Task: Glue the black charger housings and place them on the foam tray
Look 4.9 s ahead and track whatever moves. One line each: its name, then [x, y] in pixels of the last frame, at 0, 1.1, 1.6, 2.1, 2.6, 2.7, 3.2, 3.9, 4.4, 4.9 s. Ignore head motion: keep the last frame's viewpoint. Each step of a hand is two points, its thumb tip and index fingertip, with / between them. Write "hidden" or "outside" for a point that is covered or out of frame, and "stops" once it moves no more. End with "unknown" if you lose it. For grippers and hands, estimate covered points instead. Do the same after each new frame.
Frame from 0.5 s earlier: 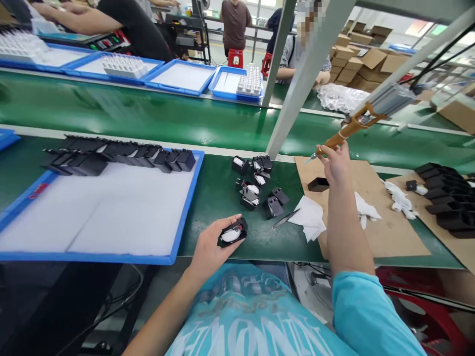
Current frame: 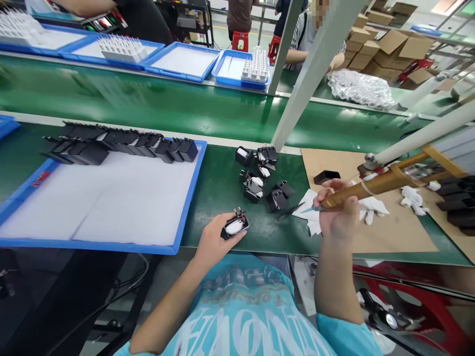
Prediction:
gold and silver glue dispenser: [412, 172] [420, 189] [408, 188] [402, 183] [416, 186] [421, 185] [428, 185] [428, 189] [424, 185] [427, 183]
black charger housing: [235, 226] [250, 238] [254, 237] [244, 231] [246, 222] [246, 221] [252, 229] [246, 229] [227, 233] [155, 200]
left hand: [243, 230]/[237, 217] [256, 242]/[253, 225] [259, 239]/[259, 224] [246, 235]/[248, 221] [248, 221]/[255, 214] [244, 222]/[254, 214] [248, 229]/[254, 217] [241, 218]/[240, 212] [213, 213]/[220, 205] [201, 197]/[179, 174]
right hand: [355, 196]/[336, 182] [347, 226]/[307, 194] [328, 222]/[294, 194] [339, 221]/[302, 191] [349, 219]/[321, 195] [350, 218]/[320, 201] [356, 220]/[324, 207] [357, 221]/[328, 207] [353, 219]/[335, 193] [354, 218]/[334, 199]

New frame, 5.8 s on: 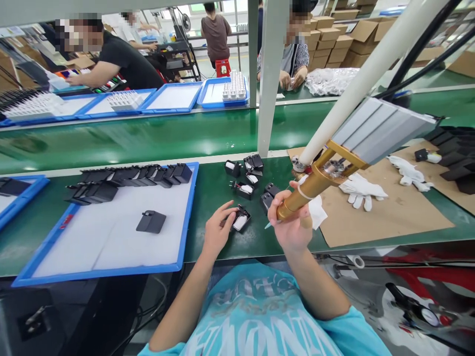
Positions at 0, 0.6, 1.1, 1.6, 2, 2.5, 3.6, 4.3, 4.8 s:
gold and silver glue dispenser: [332, 166] [312, 154] [311, 155] [309, 157] [316, 155] [328, 163] [335, 167] [347, 168] [348, 168]
black charger housing: [240, 221] [240, 227] [242, 228] [244, 231] [233, 227] [236, 224] [230, 226] [220, 237] [219, 236]
left hand: [237, 215]/[238, 208] [246, 231]/[240, 222] [249, 231]/[243, 221] [253, 232]/[247, 220] [241, 227]/[239, 212] [241, 225]/[247, 204] [231, 216]/[232, 209] [212, 224]/[228, 216] [208, 225]/[228, 216]
right hand: [305, 204]/[290, 194] [284, 192]/[268, 187] [281, 196]/[264, 179] [278, 203]/[257, 190] [292, 197]/[272, 181] [306, 200]/[286, 190] [318, 204]/[298, 196] [318, 205]/[302, 190] [316, 205]/[302, 188]

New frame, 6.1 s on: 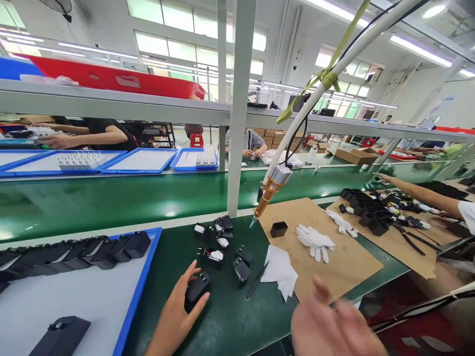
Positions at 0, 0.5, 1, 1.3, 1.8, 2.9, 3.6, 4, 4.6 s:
black charger housing: [197, 292] [193, 295] [196, 288] [196, 289] [196, 288] [213, 243] [225, 224] [209, 230] [212, 231]
black charger housing: [270, 203] [270, 203] [270, 203] [237, 201] hidden hidden hidden hidden hidden
left hand: [202, 290]/[194, 263] [200, 290]/[192, 263] [202, 294]/[196, 264] [203, 298]/[195, 264] [204, 300]/[198, 264] [214, 239]/[217, 225] [220, 212]/[234, 208] [213, 230]/[207, 208] [216, 232]/[215, 217]

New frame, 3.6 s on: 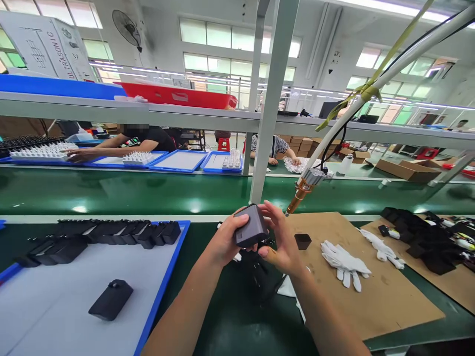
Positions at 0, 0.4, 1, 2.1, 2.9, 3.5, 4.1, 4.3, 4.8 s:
black charger housing: [250, 226] [236, 229] [239, 231] [246, 230] [250, 244] [253, 237] [252, 235] [253, 239] [252, 247]
left hand: [248, 214]/[259, 213] [240, 230]/[235, 209] [242, 232]/[242, 219] [254, 259]/[248, 213] [265, 280]/[253, 221] [258, 273]/[246, 213] [262, 273]/[247, 213] [267, 280]/[248, 214] [270, 298]/[245, 223]
right hand: [262, 255]/[265, 208] [243, 253]/[247, 214] [246, 248]/[250, 212] [249, 253]/[256, 212] [259, 272]/[263, 223] [257, 255]/[270, 224] [258, 257]/[272, 224] [260, 262]/[273, 223] [263, 273]/[267, 223]

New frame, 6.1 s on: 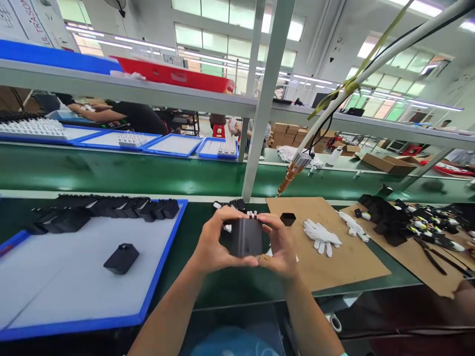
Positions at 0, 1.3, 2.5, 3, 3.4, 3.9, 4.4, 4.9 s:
black charger housing: [246, 237] [219, 273] [229, 272] [214, 288] [215, 287] [221, 273] [207, 277] [201, 278]
left hand: [256, 262]/[243, 219] [215, 296]/[212, 270] [213, 300]/[199, 264] [226, 296]/[214, 269] [226, 292]/[214, 268] [220, 289]/[214, 262] [214, 291]/[212, 256] [209, 289]/[208, 259]
right hand: [253, 254]/[259, 218] [219, 274]/[213, 261] [232, 275]/[236, 262] [223, 278]/[212, 283] [224, 279]/[208, 286] [223, 278]/[229, 266] [216, 269]/[211, 262] [202, 265]/[201, 267]

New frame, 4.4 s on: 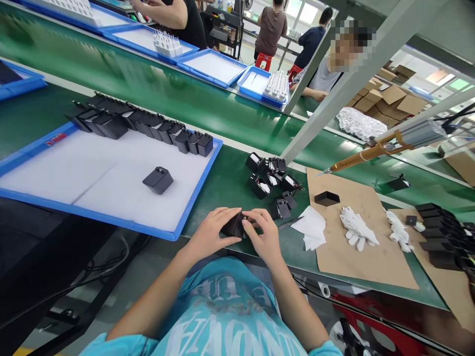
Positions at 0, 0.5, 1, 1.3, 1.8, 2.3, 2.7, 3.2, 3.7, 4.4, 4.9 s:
black charger housing: [235, 225] [229, 224] [226, 225] [222, 226] [224, 227] [226, 222] [223, 221] [228, 216] [234, 220] [166, 179] [152, 178]
left hand: [238, 238]/[242, 209] [235, 236]/[238, 210] [224, 231]/[232, 214] [228, 230]/[232, 210] [226, 224]/[229, 215] [229, 229]/[230, 213] [229, 229]/[230, 208] [232, 216]/[240, 209] [236, 223]/[242, 212] [188, 188]/[188, 180] [143, 163]/[151, 162]
right hand: [246, 223]/[241, 215] [233, 214]/[231, 215] [234, 214]/[233, 217] [234, 214]/[233, 217] [231, 235]/[231, 213] [245, 222]/[241, 211] [248, 218]/[243, 214] [247, 219]/[242, 215] stops

